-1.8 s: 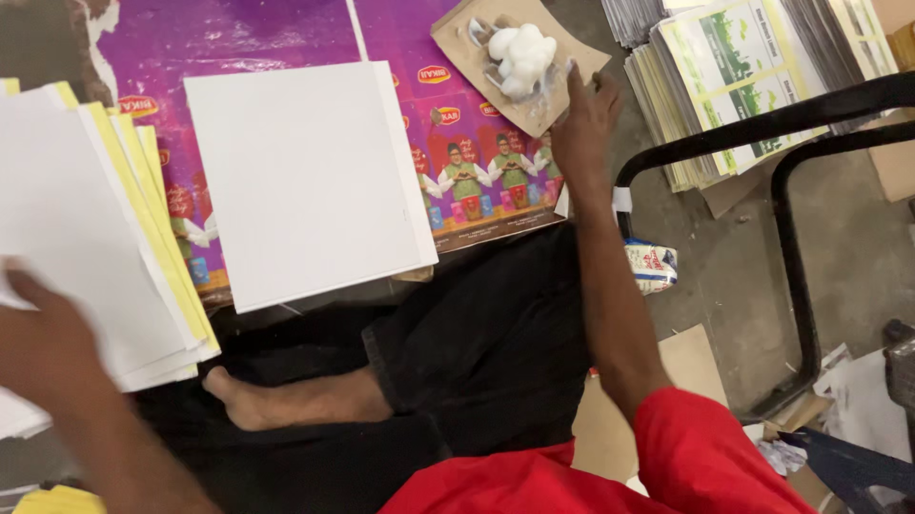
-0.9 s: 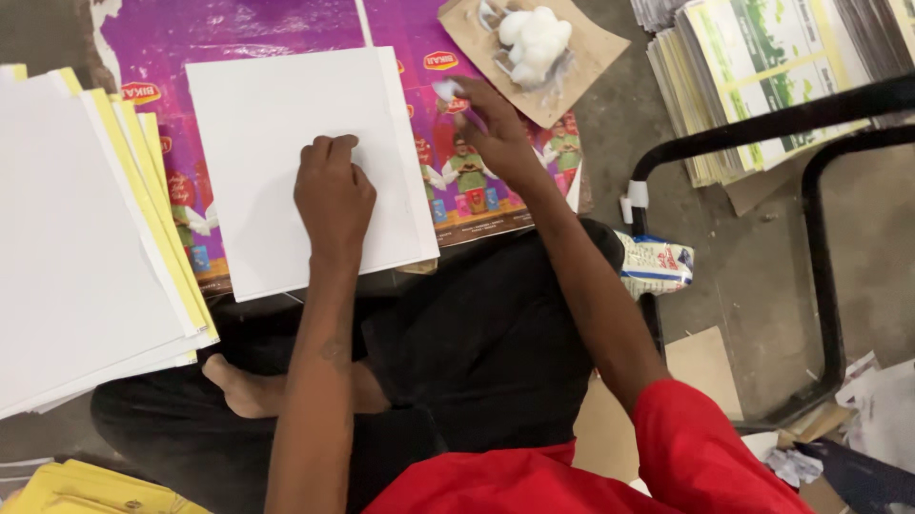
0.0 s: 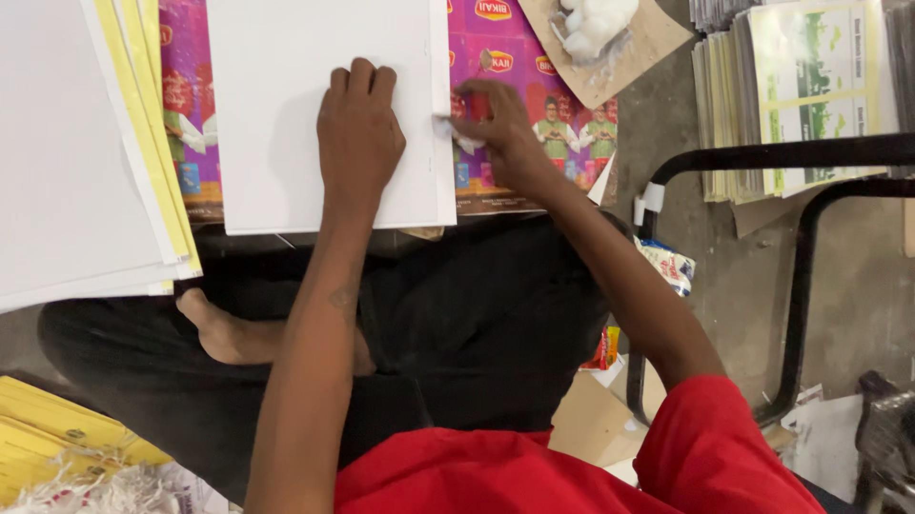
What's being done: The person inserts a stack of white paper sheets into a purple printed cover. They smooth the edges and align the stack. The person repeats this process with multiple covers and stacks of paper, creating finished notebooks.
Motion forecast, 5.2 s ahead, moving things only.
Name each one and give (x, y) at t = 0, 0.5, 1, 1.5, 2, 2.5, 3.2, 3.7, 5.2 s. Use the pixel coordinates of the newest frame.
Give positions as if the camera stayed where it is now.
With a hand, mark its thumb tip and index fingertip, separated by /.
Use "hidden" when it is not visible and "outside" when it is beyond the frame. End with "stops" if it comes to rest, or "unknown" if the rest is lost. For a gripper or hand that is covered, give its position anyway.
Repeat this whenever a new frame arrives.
left hand: (374, 108)/(384, 80) (427, 104)/(394, 82) (455, 120)/(386, 67) (430, 120)/(414, 122) (428, 122)/(417, 123) (429, 125)/(408, 102) (421, 123)/(405, 103) (420, 124)/(407, 104) unknown
right hand: (482, 131)/(436, 122) (514, 232)/(463, 229) (530, 193)/(519, 163) (511, 159)/(529, 106) (502, 155)/(506, 116) (460, 126)/(500, 50) unknown

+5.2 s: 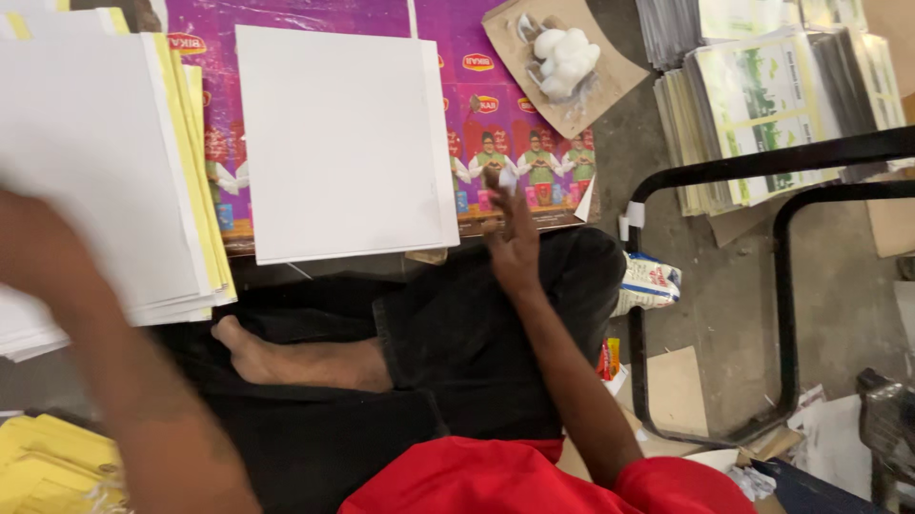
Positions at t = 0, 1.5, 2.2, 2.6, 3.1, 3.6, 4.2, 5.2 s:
white paper envelope with yellow strip: (346, 143) (326, 139) (327, 148) (325, 142) (322, 153) (325, 159) (334, 147) (336, 146)
right hand: (485, 219)/(504, 172) (452, 246)/(429, 217) (487, 229)/(479, 189) (481, 202)/(494, 155) (406, 150)/(443, 65) (396, 47)/outside (425, 218)/(463, 129) (446, 186)/(489, 136)

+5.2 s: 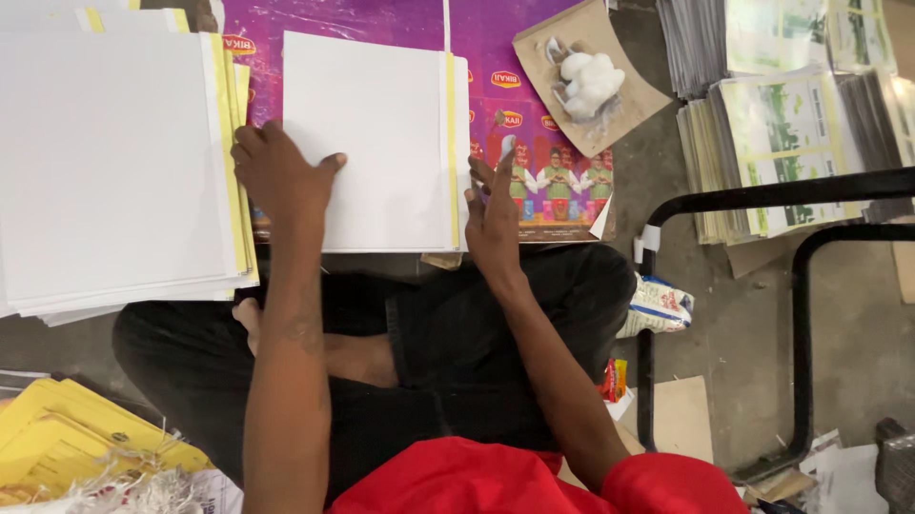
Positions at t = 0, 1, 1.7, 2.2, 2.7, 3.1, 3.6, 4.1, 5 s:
white paper envelope with yellow strip: (372, 146) (334, 121) (119, 169) stops
left hand: (335, 161)/(275, 141) (241, 122)/(222, 109) (268, 135)/(251, 90) (402, 150)/(409, 131) (398, 149)/(407, 121) (402, 155)/(411, 129) (413, 161)/(423, 136) (426, 145)/(425, 131) (469, 159)/(422, 137)
right hand: (470, 189)/(516, 144) (493, 239)/(538, 205) (495, 195)/(503, 155) (468, 97)/(464, 64) (463, 133)/(443, 107) (465, 300)/(455, 235) (468, 281)/(466, 218) (487, 197)/(509, 151) (461, 193)/(503, 146)

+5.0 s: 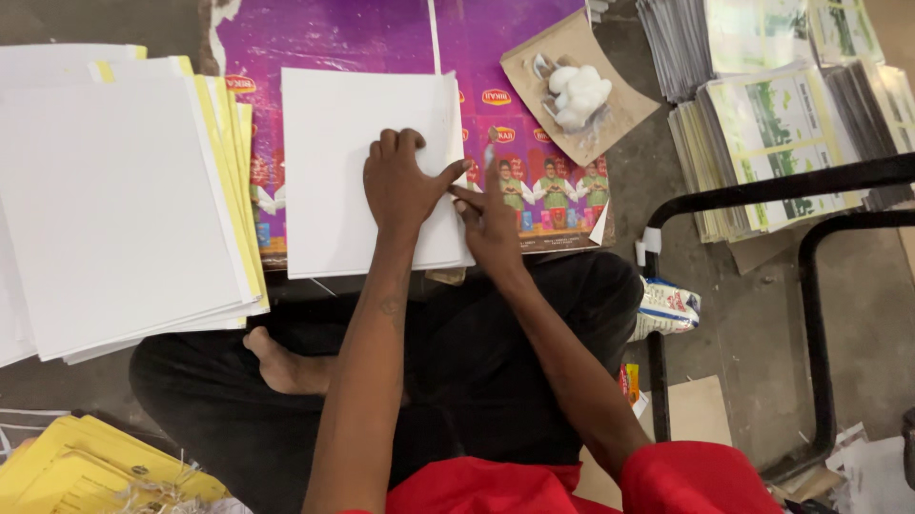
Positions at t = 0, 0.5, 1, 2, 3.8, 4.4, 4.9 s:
white paper envelope with yellow strip: (375, 171) (367, 169) (366, 169) (365, 167) hidden (169, 198) (169, 198)
left hand: (467, 168)/(419, 151) (448, 169)/(429, 169) (443, 166)/(409, 145) (438, 168)/(414, 148) unknown
right hand: (462, 202)/(499, 152) (471, 186)/(502, 144) (447, 166)/(491, 105) (450, 220)/(491, 140) (598, 149)/(603, 107) (597, 157)/(586, 130) (490, 119)/(484, 98)

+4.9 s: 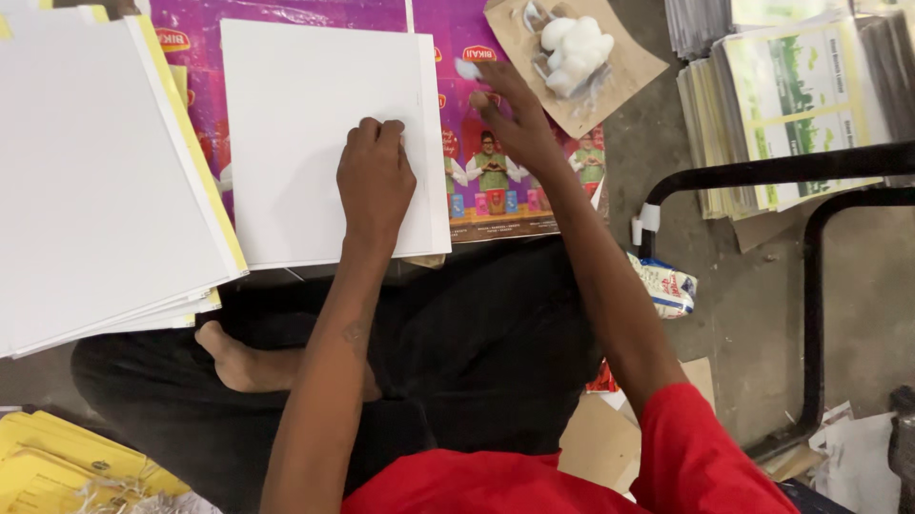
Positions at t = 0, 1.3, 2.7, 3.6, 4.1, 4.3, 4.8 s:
white paper envelope with yellow strip: (333, 143) (330, 142) (328, 149) (323, 148) (331, 145) (332, 146) (351, 161)
left hand: (394, 141)/(398, 127) (388, 148)/(394, 129) (421, 167)/(398, 146) (406, 172)/(393, 141) (415, 167)/(404, 139) (414, 169)/(405, 143) (324, 189)/(235, 162)
right hand: (478, 98)/(472, 73) (485, 253)/(440, 258) (487, 194)/(519, 136) (405, 33)/outside (428, 218)/(476, 124) (423, 256)/(473, 172) (437, 257)/(472, 201)

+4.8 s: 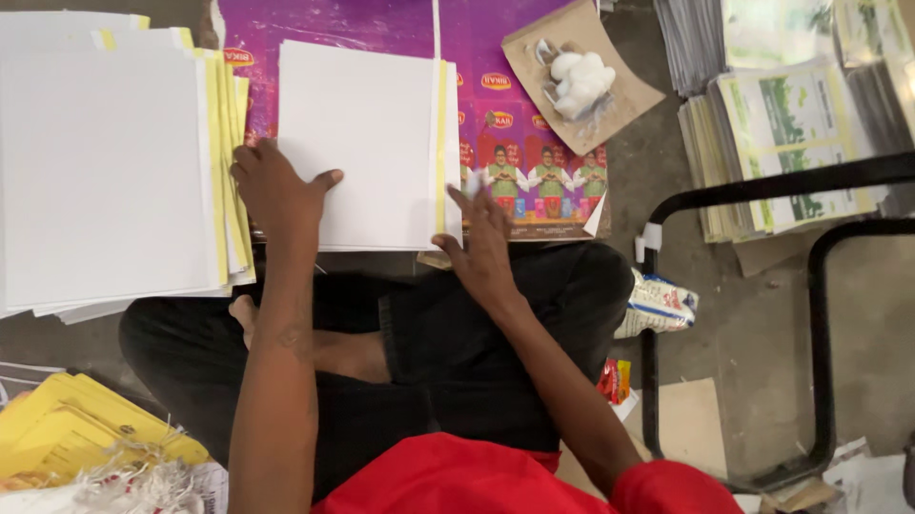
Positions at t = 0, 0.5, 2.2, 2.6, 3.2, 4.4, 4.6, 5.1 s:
white paper envelope with yellow strip: (362, 150) (361, 141) hidden (123, 151) (147, 173) stops
right hand: (435, 236)/(464, 182) (444, 209)/(493, 156) (465, 195)/(510, 158) (490, 192)/(527, 144) (446, 82)/(440, 48) (475, 267)/(455, 235) (495, 234)/(479, 205) (497, 213)/(505, 168)

